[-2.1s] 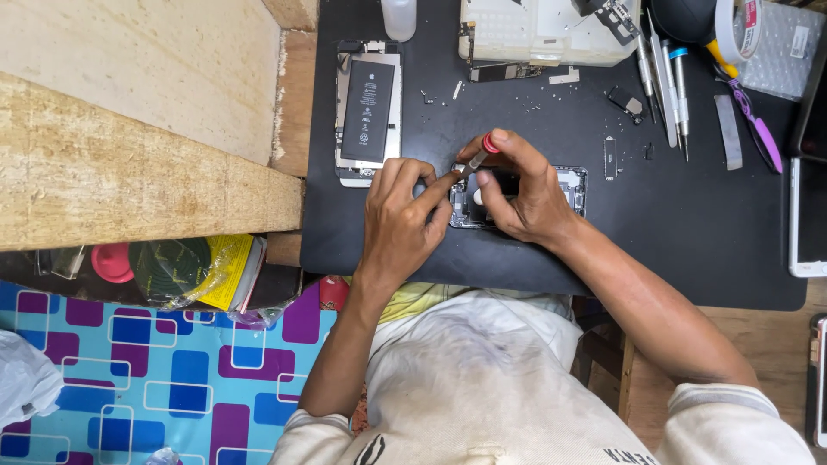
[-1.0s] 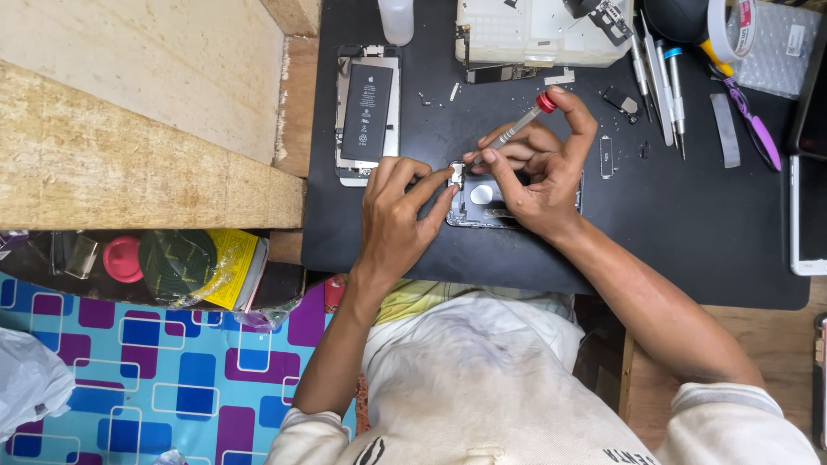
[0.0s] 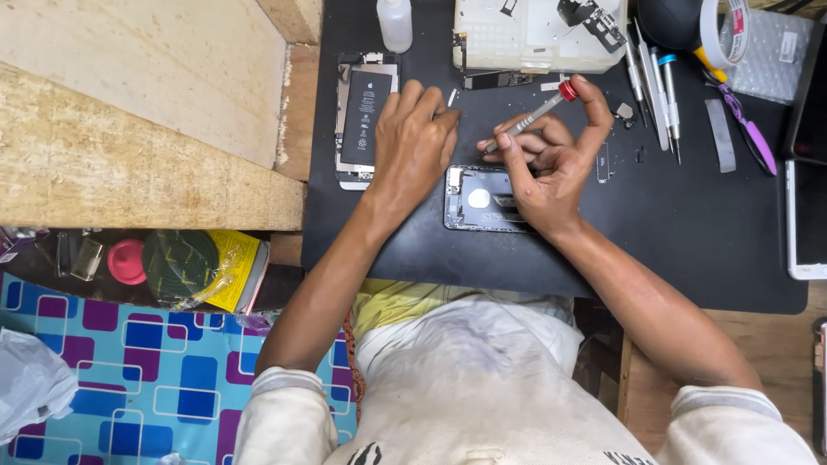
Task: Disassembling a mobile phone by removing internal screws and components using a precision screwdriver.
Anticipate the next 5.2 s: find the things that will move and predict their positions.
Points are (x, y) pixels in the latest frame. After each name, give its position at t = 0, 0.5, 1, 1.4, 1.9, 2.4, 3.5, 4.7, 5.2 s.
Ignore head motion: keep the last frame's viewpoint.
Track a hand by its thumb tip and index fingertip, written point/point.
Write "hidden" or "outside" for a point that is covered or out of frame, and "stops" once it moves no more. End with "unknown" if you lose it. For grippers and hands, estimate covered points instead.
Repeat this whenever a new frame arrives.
red-capped precision screwdriver: (530, 119) (531, 116) (528, 118) (543, 107) (685, 117) (711, 157) stops
small silver metal cover plate: (454, 177) (454, 177) (454, 177) (454, 177) (455, 176) (456, 175) hidden (463, 113) (464, 115)
left hand: (452, 122)/(455, 112) (447, 125)/(456, 107) (453, 125)/(459, 112) (456, 128)/(465, 113) (470, 146)/(479, 141) (452, 186)/(458, 165) (453, 107)/(447, 108) (458, 110)/(449, 117) (454, 119)/(455, 110)
right hand: (503, 138)/(580, 83) (502, 140)/(578, 81) (500, 140)/(575, 82) (518, 128)/(598, 68) (686, 140)/(709, 58) (703, 173)/(738, 116) (694, 176)/(736, 117) stops

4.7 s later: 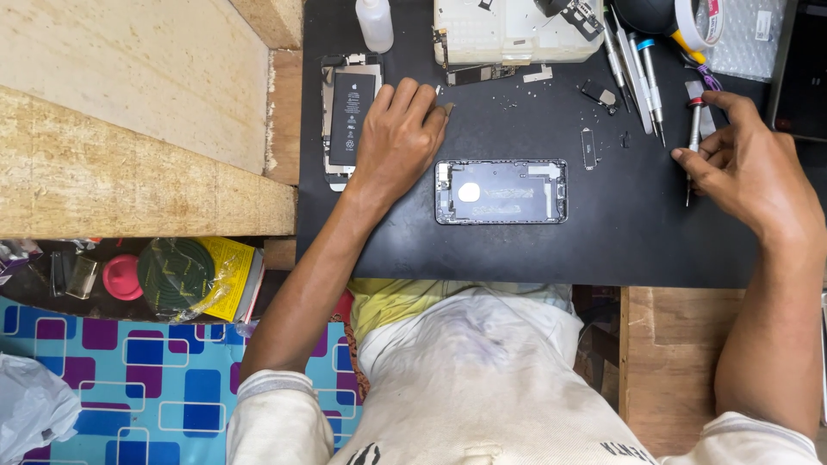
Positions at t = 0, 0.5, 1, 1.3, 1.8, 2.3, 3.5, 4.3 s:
red-capped precision screwdriver: (694, 142) (695, 142) (664, 111) (496, 120) (492, 124) (475, 169) (457, 163) (460, 162)
left hand: (443, 106)/(434, 112) (439, 114)/(440, 105) (429, 188)/(428, 176) (451, 206)/(438, 180) (463, 207)/(448, 181) (465, 212)/(440, 171) (462, 214)/(425, 171) (462, 215)/(425, 173)
right hand: (685, 161)/(717, 98) (685, 160)/(722, 96) (640, 135)/(718, 46) (484, 142)/(519, 78) (477, 143)/(512, 91) (475, 189)/(453, 168) (475, 173)/(448, 167) (474, 181)/(454, 167)

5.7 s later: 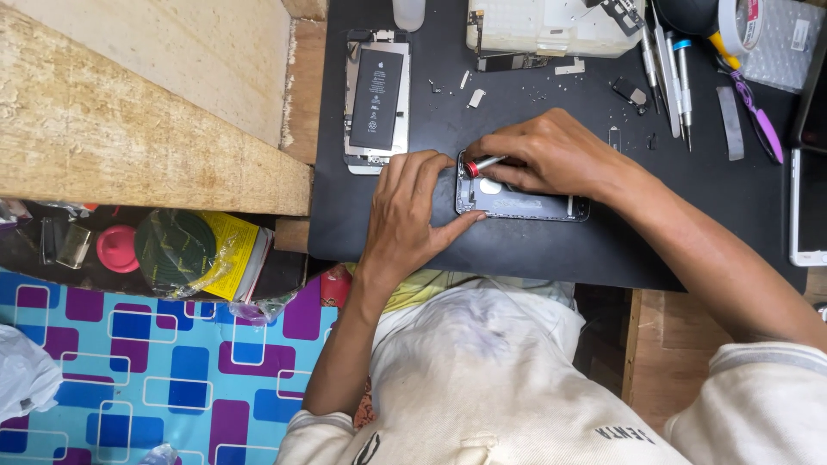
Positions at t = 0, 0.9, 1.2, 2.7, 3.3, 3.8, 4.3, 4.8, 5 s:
red-capped precision screwdriver: (490, 161) (513, 138) (520, 93) (653, 20) (563, 100) (555, 113) (559, 103) (552, 103) (550, 106)
small metal camera bracket with two holes: hidden hidden (484, 121) (480, 101) stops
right hand: (485, 173)/(476, 163) (493, 155)/(485, 143) (494, 116)/(494, 108) (616, 38)/(601, 44) (551, 113)/(545, 95) (552, 123)/(541, 105) (546, 118)/(545, 96) (545, 117)/(532, 86) (545, 121)/(534, 93)

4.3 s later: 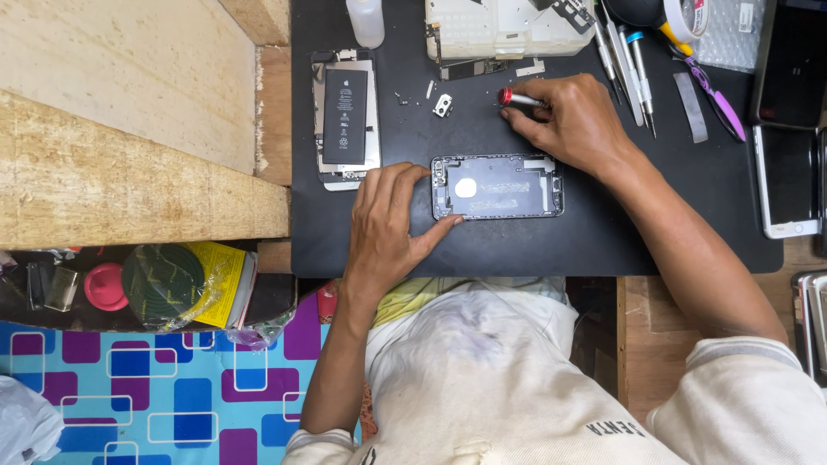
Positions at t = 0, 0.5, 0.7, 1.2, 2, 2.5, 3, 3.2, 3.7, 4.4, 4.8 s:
red-capped precision screwdriver: (525, 99) (518, 100) (516, 103) (521, 99) (531, 111) (526, 112) (525, 110) (559, 96) (616, 121) (539, 170) (538, 166)
right hand: (514, 115)/(510, 94) (513, 115)/(496, 86) (513, 118)/(499, 92) (513, 117)/(505, 88) (526, 124)/(513, 101) (525, 123)/(517, 105) (524, 120)/(513, 104) (541, 108)/(532, 97) (611, 127)/(602, 108) (539, 176)/(529, 163) (538, 175)/(538, 165)

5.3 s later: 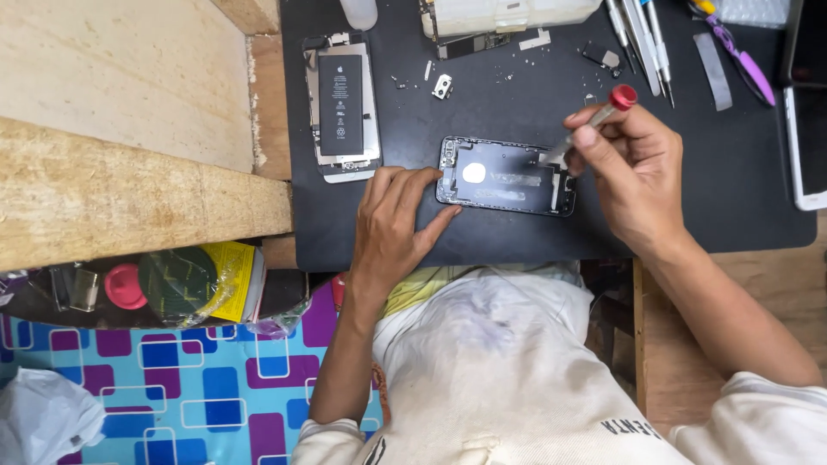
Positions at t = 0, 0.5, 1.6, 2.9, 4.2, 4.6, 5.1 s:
red-capped precision screwdriver: (588, 125) (510, 172) (492, 174) (505, 171) stops
left hand: (459, 207)/(442, 174) (467, 208)/(444, 171) (467, 208)/(447, 172) (467, 208)/(446, 176) (468, 209)/(447, 176) (462, 202)/(444, 171) (442, 183)/(436, 160)
right hand: (580, 129)/(571, 121) (514, 172)/(507, 164) (499, 176)/(494, 170) (494, 174)/(495, 159) (501, 172)/(501, 167) stops

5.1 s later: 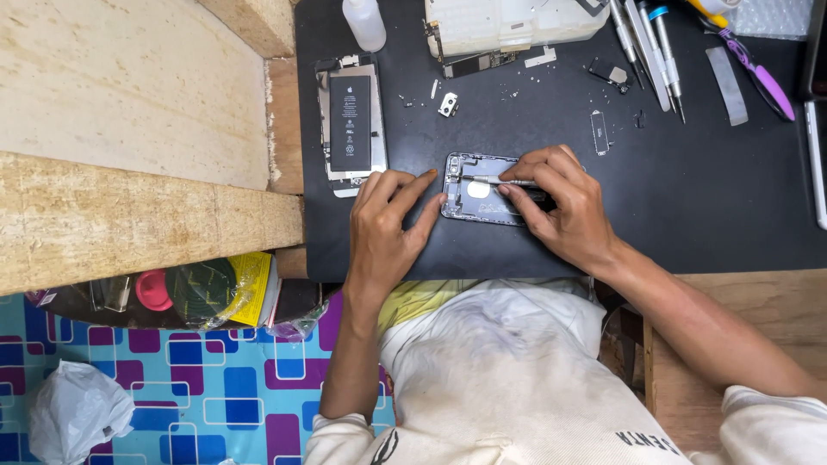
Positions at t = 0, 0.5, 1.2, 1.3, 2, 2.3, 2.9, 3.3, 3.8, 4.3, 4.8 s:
red-capped precision screwdriver: (505, 181) (510, 177) (569, 137) (570, 137) (563, 140) (542, 163) (478, 128) (468, 154) (449, 166) (444, 160) (453, 158)
left hand: (443, 196)/(436, 174) (449, 169)/(451, 167) (485, 103)/(486, 110) (481, 102)/(481, 111) (472, 116)/(480, 92) (468, 159)/(474, 150) (441, 206)/(426, 183) (460, 216)/(436, 185) stops
right hand: (503, 182)/(503, 179) (509, 175)/(511, 172) (567, 141)/(575, 137) (567, 141)/(574, 137) (560, 148)/(569, 139) (537, 170)/(557, 151) (470, 136)/(492, 84) (459, 160)/(475, 125) (446, 173)/(449, 148) (449, 173)/(441, 147) (456, 170)/(450, 137)

